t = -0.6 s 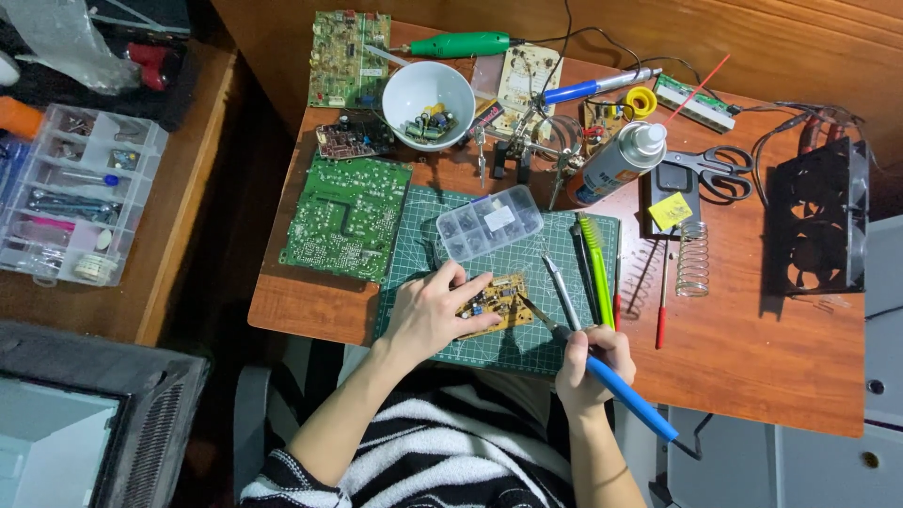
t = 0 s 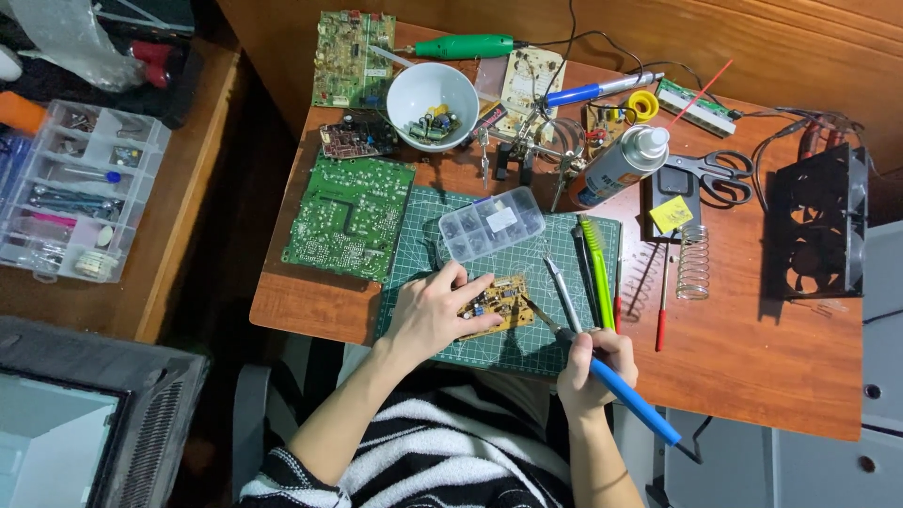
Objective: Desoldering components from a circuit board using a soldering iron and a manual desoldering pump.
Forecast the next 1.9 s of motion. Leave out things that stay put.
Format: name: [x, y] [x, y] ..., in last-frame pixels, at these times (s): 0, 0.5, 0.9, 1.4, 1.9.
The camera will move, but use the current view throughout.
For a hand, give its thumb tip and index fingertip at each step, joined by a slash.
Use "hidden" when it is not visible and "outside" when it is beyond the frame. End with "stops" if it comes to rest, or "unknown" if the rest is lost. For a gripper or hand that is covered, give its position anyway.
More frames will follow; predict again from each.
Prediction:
right hand: [587, 334]/[587, 348] [578, 333]/[580, 347] [578, 332]/[578, 348] [590, 333]/[591, 350] [602, 349]/[599, 356]

